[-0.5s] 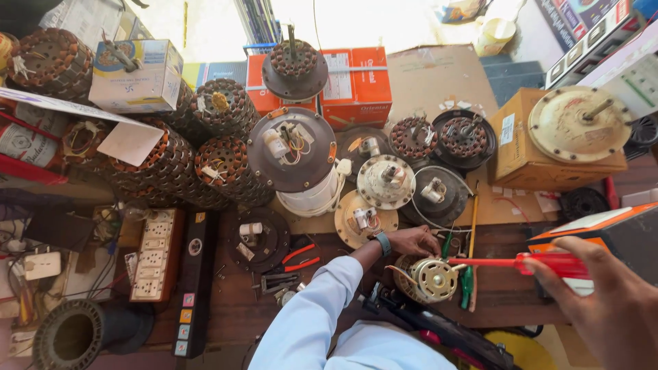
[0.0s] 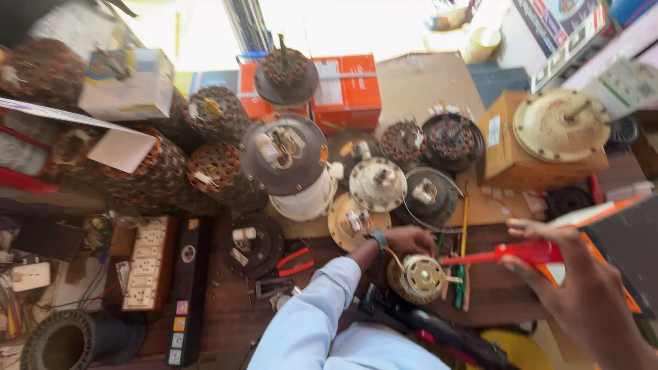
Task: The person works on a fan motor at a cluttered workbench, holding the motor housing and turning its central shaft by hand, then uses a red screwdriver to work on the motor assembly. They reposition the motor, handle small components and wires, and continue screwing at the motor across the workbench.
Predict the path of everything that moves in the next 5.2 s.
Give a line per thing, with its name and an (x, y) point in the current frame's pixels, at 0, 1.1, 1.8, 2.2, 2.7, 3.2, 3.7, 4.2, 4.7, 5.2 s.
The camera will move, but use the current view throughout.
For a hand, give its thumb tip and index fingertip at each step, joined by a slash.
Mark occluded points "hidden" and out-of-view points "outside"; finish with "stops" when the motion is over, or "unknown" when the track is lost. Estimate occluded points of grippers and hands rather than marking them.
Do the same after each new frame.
red screwdriver: (501, 256) (529, 243) (554, 245) (531, 260) (611, 368) (568, 297) outside (586, 358) (604, 332) (519, 295)
small brass-coloured fan motor: (419, 277) (438, 287) (442, 284) (443, 284) (437, 282) (442, 285) (433, 286) stops
left hand: (430, 257)/(439, 258) (437, 261)/(432, 268) (436, 257)/(436, 261) (438, 259)/(437, 265) (438, 249)/(431, 259) (441, 251)/(436, 264) (438, 251)/(429, 263) (439, 246)/(431, 259) (410, 254)/(416, 261) (374, 283)/(378, 289)
right hand: (510, 264)/(534, 228) (640, 327)/(618, 338) (634, 270)/(616, 263) outside/(603, 319) (600, 300)/(548, 273) (634, 284)/(595, 259) outside/(620, 369) (567, 331)/(557, 295) outside (556, 348)/(558, 342)

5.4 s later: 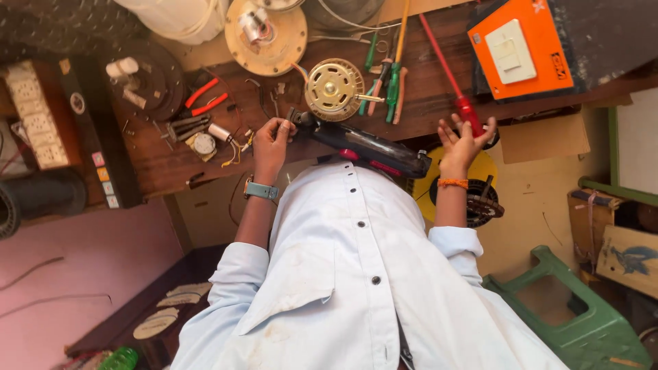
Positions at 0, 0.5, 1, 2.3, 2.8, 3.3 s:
red screwdriver: (451, 77) (418, 49) (418, 49) (418, 49) (418, 49) hidden
left hand: (288, 122)/(294, 128) (181, 177)/(190, 177) (130, 126)/(125, 130) (178, 219)/(179, 213) (173, 173)/(178, 170) (261, 85)/(266, 79)
right hand: (471, 122)/(491, 117) (433, 71)/(427, 63) (330, 89)/(323, 94) (145, 105)/(136, 96) (197, 114)/(197, 110) (344, 47)/(341, 44)

